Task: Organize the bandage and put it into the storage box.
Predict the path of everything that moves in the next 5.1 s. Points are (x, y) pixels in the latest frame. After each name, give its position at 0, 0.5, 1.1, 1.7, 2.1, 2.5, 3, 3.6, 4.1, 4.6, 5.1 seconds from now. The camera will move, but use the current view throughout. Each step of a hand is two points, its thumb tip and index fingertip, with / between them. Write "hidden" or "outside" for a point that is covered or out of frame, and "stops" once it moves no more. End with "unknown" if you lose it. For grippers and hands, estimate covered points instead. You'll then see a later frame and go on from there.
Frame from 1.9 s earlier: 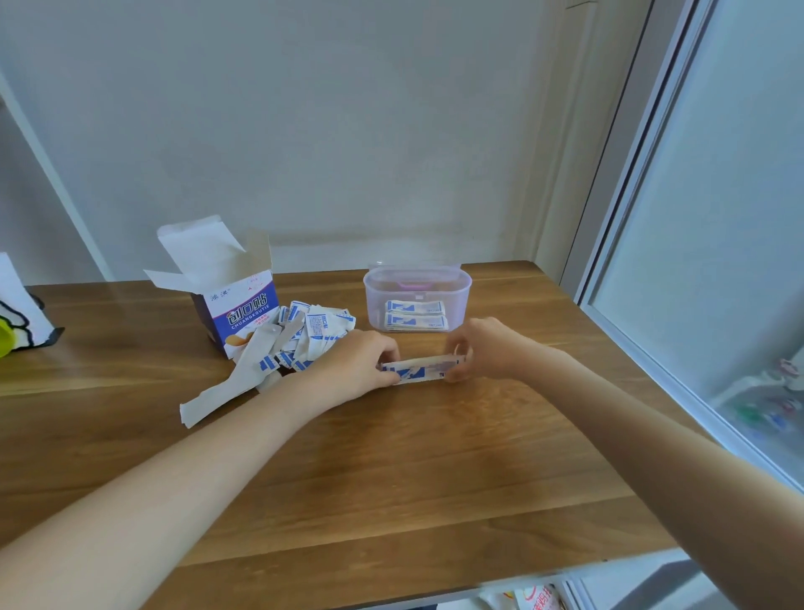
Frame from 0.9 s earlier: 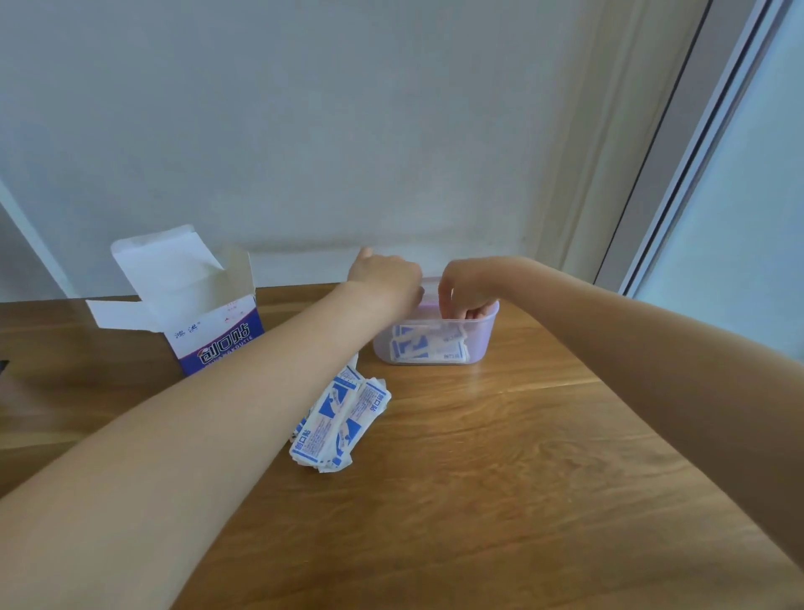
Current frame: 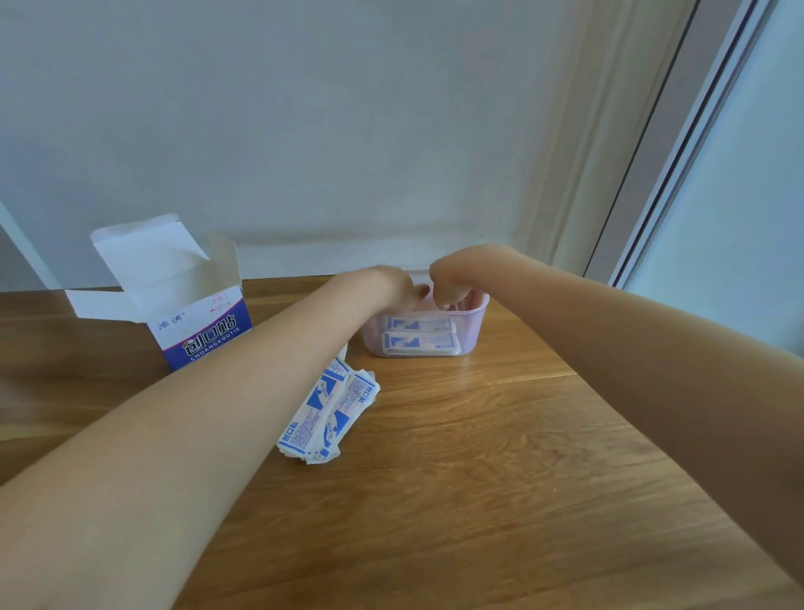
stack of wrapped bandages: hidden (324, 398) (355, 358) (378, 363) (404, 350) (414, 405) (381, 351) (391, 353) (335, 346) (413, 379) (414, 348)
left hand: (428, 284)/(395, 296) (313, 407)/(286, 411) (345, 373)/(340, 362) (371, 382)/(376, 371) (345, 424)/(326, 407) (345, 402)/(326, 410) (329, 385)/(330, 371) (328, 395)/(322, 368) (297, 350)/(305, 364) (335, 390)/(351, 364) (339, 370)/(330, 376)
right hand: (442, 297)/(450, 310) (333, 406)/(301, 379) (356, 363)/(368, 378) (374, 376)/(370, 363) (395, 361)/(387, 352) (425, 391)/(432, 400) (388, 357)/(379, 342) (408, 359)/(403, 354) (360, 341)/(357, 331) (437, 369)/(429, 365) (430, 344)/(426, 353)

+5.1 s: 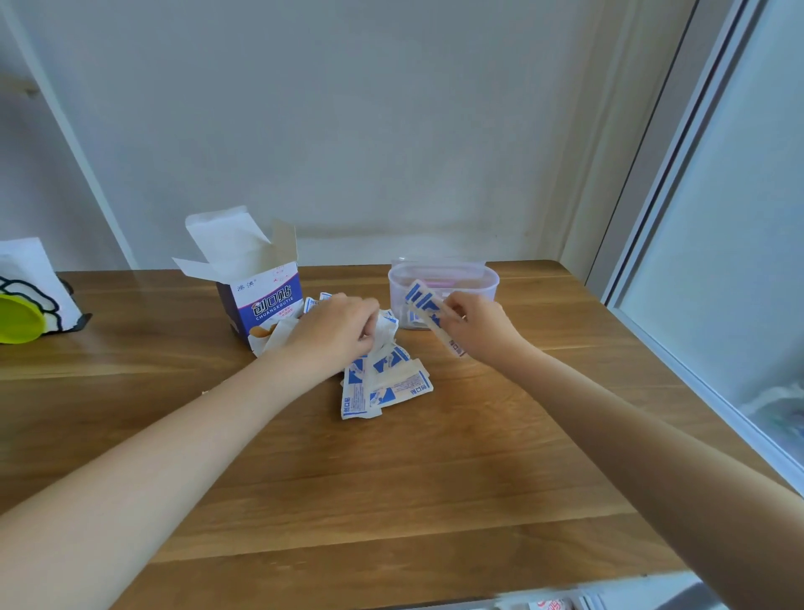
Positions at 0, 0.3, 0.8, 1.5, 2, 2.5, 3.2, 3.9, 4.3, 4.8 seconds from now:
stack of wrapped bandages: (435, 317) (429, 309) (420, 329) (434, 267) (410, 361) (379, 325) (426, 347) (423, 363) (447, 367) (444, 372)
left hand: (373, 330)/(367, 334) (388, 331)/(372, 333) (361, 349)/(391, 332) (355, 340)/(356, 340) (339, 331)/(345, 330) (360, 314)/(371, 310) (400, 358)/(399, 352) (414, 379)/(415, 338) (425, 380)/(418, 362) (427, 375)/(422, 369)
right hand: (448, 313)/(445, 322) (425, 315)/(415, 316) (429, 321)/(423, 311) (455, 266)/(449, 270) (425, 347)/(418, 344) (381, 322)/(383, 315) (443, 346)/(446, 343) (451, 365)/(432, 351) (477, 370)/(475, 360) (467, 363)/(457, 361)

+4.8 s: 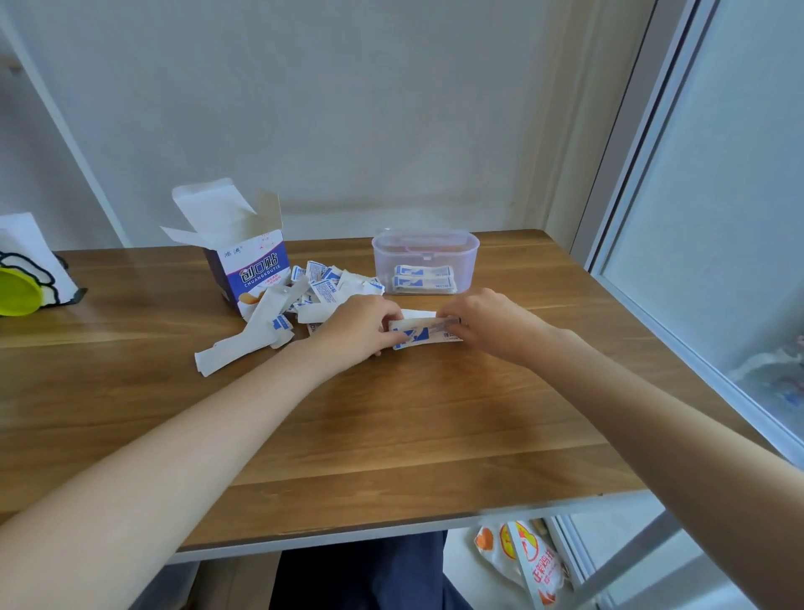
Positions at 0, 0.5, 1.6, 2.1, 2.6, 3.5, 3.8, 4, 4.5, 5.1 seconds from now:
stack of wrapped bandages: (425, 331) (425, 334) (421, 273) (426, 277) (428, 277) hidden hidden hidden hidden hidden
stack of wrapped bandages: hidden hidden hidden hidden hidden hidden (385, 327) (399, 298) (401, 280) (391, 262)
left hand: (408, 333)/(404, 329) (398, 328)/(401, 333) (405, 239)/(397, 243) (424, 261)/(406, 260) (426, 255)/(407, 255) (332, 319)/(353, 303) (347, 341)/(351, 307) (340, 328)/(343, 314) (357, 306)/(358, 298) (374, 299)/(375, 282)
right hand: (446, 321)/(438, 321) (459, 324)/(441, 314) (441, 250)/(430, 261) (438, 260)/(444, 265) (429, 250)/(440, 262) (386, 315)/(385, 319) (392, 332)/(391, 321) (395, 301)/(409, 315) (399, 289)/(404, 287) (392, 262)/(389, 259)

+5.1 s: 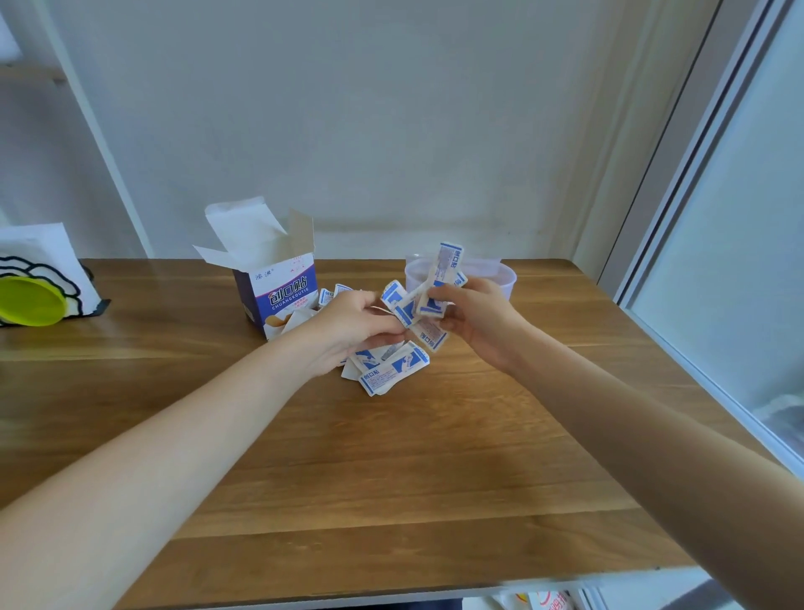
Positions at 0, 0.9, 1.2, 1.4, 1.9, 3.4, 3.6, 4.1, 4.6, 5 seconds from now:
stack of wrapped bandages: (427, 293) (405, 316) (413, 325) (413, 329) (429, 342) (453, 307) (427, 314) (422, 356) (439, 352) (437, 351)
left hand: (408, 331)/(409, 313) (394, 323)/(404, 307) (402, 310)/(409, 311) (397, 308)/(410, 311) (395, 365)/(390, 352) (400, 321)/(394, 315) (426, 323)/(418, 319) (426, 361)/(419, 340) (413, 346)/(419, 338) (408, 339)/(420, 321)
right hand: (428, 293)/(425, 290) (422, 305)/(409, 291) (423, 309)/(431, 316) (415, 318)/(422, 325) (450, 339)/(444, 339) (452, 306)/(440, 297) (432, 317)/(416, 309) (444, 346)/(421, 334) (465, 348)/(464, 350) (464, 345)/(448, 339)

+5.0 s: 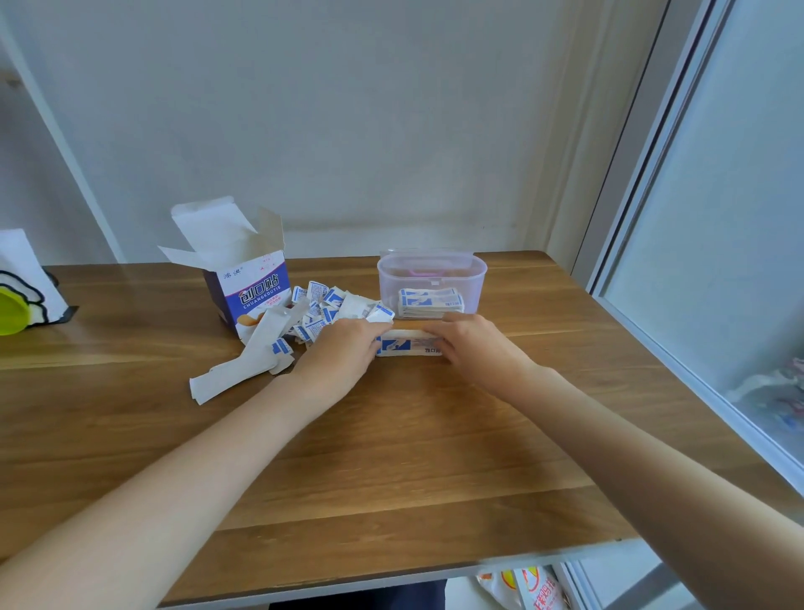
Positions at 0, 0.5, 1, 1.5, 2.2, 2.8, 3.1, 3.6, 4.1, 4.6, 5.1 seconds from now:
stack of wrapped bandages: (410, 343) (407, 343) (411, 340) (420, 253) (431, 294) (432, 298) (430, 287) hidden hidden hidden hidden
stack of wrapped bandages: hidden hidden hidden hidden hidden hidden hidden hidden (355, 316) (393, 319) (401, 296)
left hand: (380, 333)/(393, 315) (373, 337)/(379, 319) (381, 334)/(395, 319) (390, 249)/(380, 238) (408, 269)/(410, 267) (411, 278)/(404, 279) (403, 239)/(406, 244) (334, 352)/(343, 327) (344, 367)/(352, 336) (337, 339)/(335, 341) (376, 299)/(382, 305)
right hand: (436, 336)/(422, 331) (437, 333)/(412, 322) (437, 331)/(425, 332) (456, 247)/(454, 238) (450, 268)/(452, 265) (447, 270)/(451, 268) (431, 242)/(421, 250) (360, 335)/(324, 319) (359, 346)/(341, 332) (394, 324)/(398, 321) (387, 313)/(387, 309)

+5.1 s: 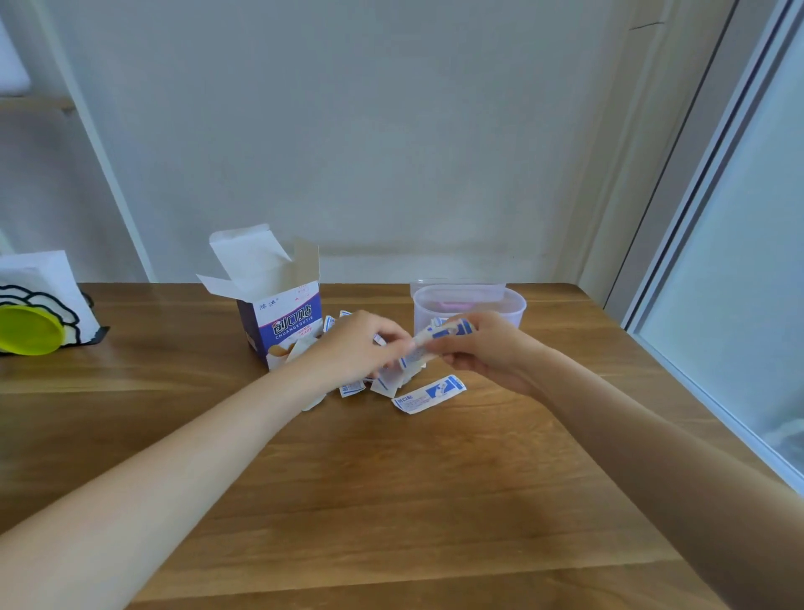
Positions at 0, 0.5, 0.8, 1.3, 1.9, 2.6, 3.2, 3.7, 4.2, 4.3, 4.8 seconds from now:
stack of wrapped bandages: (440, 335) (437, 342) (452, 331) (494, 367) (440, 361) (435, 372) (458, 356) (426, 350) (430, 381) (433, 364) (431, 361)
left hand: (415, 338)/(420, 344) (438, 362)/(429, 357) (431, 377)/(422, 371) (423, 394)/(418, 386) (425, 358)/(420, 362) (405, 367)/(384, 343) (386, 345)/(383, 344) (404, 343)/(405, 341) (372, 351)/(365, 337) (370, 341)/(363, 342) (405, 335)/(410, 335)
right hand: (425, 352)/(424, 347) (433, 327)/(425, 325) (464, 325)/(454, 328) (476, 358)/(478, 367) (432, 349)/(420, 347) (440, 371)/(433, 368) (441, 347)/(439, 349) (411, 338)/(413, 341) (442, 371)/(427, 370) (440, 360)/(435, 357) (444, 354)/(432, 339)

